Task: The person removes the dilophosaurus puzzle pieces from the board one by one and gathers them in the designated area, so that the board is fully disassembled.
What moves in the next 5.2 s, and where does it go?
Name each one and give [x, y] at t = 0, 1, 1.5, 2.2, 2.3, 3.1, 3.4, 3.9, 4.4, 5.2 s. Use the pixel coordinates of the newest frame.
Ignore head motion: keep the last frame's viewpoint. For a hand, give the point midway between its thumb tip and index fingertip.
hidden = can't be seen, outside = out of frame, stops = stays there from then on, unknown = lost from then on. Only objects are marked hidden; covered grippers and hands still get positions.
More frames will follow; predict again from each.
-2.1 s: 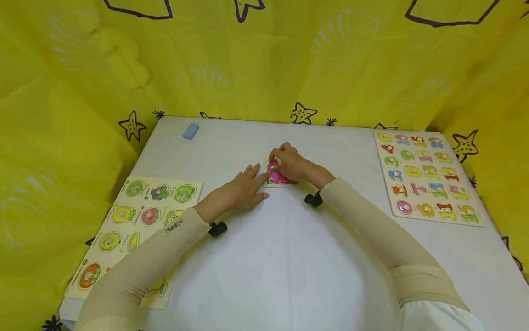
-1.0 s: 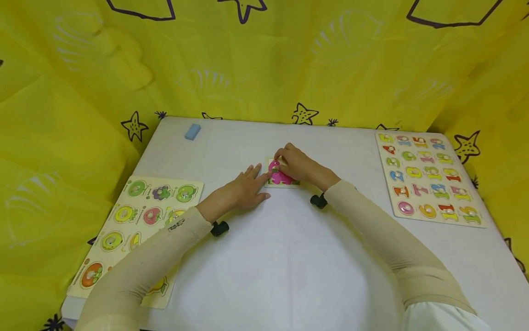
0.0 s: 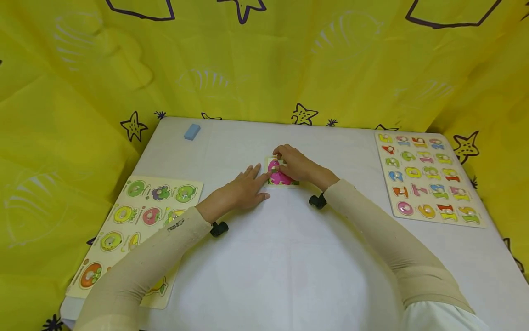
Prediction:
pink dinosaur head puzzle piece: [274, 163] [275, 163] [291, 155] [322, 159] stops
right hand: [278, 162] [282, 160] [299, 151] [330, 154] [328, 155] [326, 158] [325, 158] [312, 156] [291, 161] [284, 164]

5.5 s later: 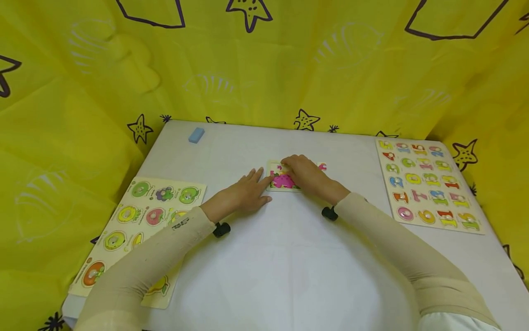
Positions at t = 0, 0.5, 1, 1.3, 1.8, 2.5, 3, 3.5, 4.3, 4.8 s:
white puzzle piece with pink spot: [280, 166] [280, 166] [280, 166] [280, 166] [280, 166] [283, 166] [283, 166] [284, 164] [309, 153] [343, 163]
right hand: [287, 168] [287, 167] [287, 168] [288, 168] [287, 167] [288, 165] [291, 163] [292, 161] [319, 151] [351, 158]

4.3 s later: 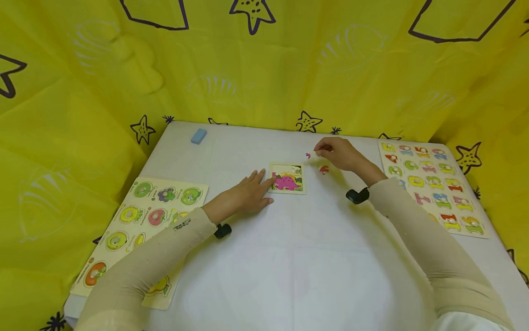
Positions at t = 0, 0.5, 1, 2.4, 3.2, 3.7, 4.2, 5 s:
white puzzle piece with pink spot: [312, 154] [345, 165] [344, 169] hidden [345, 170] stops
right hand: [321, 152] [353, 160] [353, 166] [312, 162] [300, 170] stops

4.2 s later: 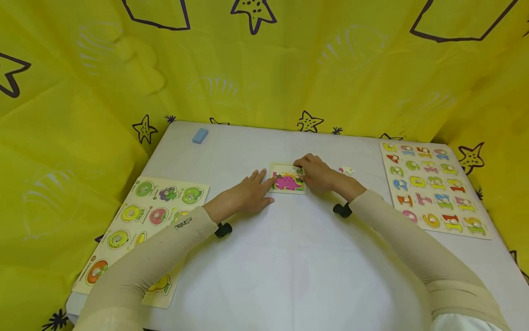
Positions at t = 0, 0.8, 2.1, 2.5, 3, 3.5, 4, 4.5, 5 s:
green and white corner puzzle piece: [298, 170] [298, 169] [302, 167] [329, 157] [366, 166] [366, 171] stops
right hand: [300, 171] [300, 171] [307, 163] [337, 154] [375, 160] [374, 168] [363, 162] [316, 162] [285, 175]

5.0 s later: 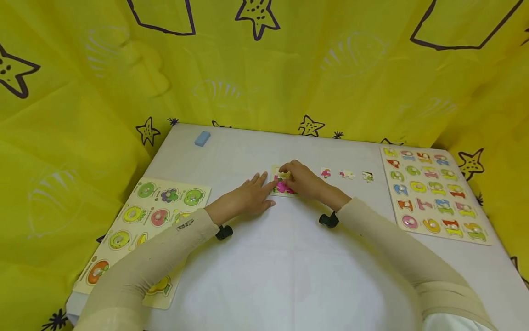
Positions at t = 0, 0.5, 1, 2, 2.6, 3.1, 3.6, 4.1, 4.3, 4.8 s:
pink dinosaur neck puzzle piece: [279, 179] [279, 179] [279, 179] [279, 179] [279, 179] [279, 179] [278, 179] [279, 178] [280, 175] [306, 161]
right hand: [286, 178] [284, 179] [284, 179] [285, 179] [284, 179] [284, 177] [283, 176] [284, 176] [286, 173] [314, 161]

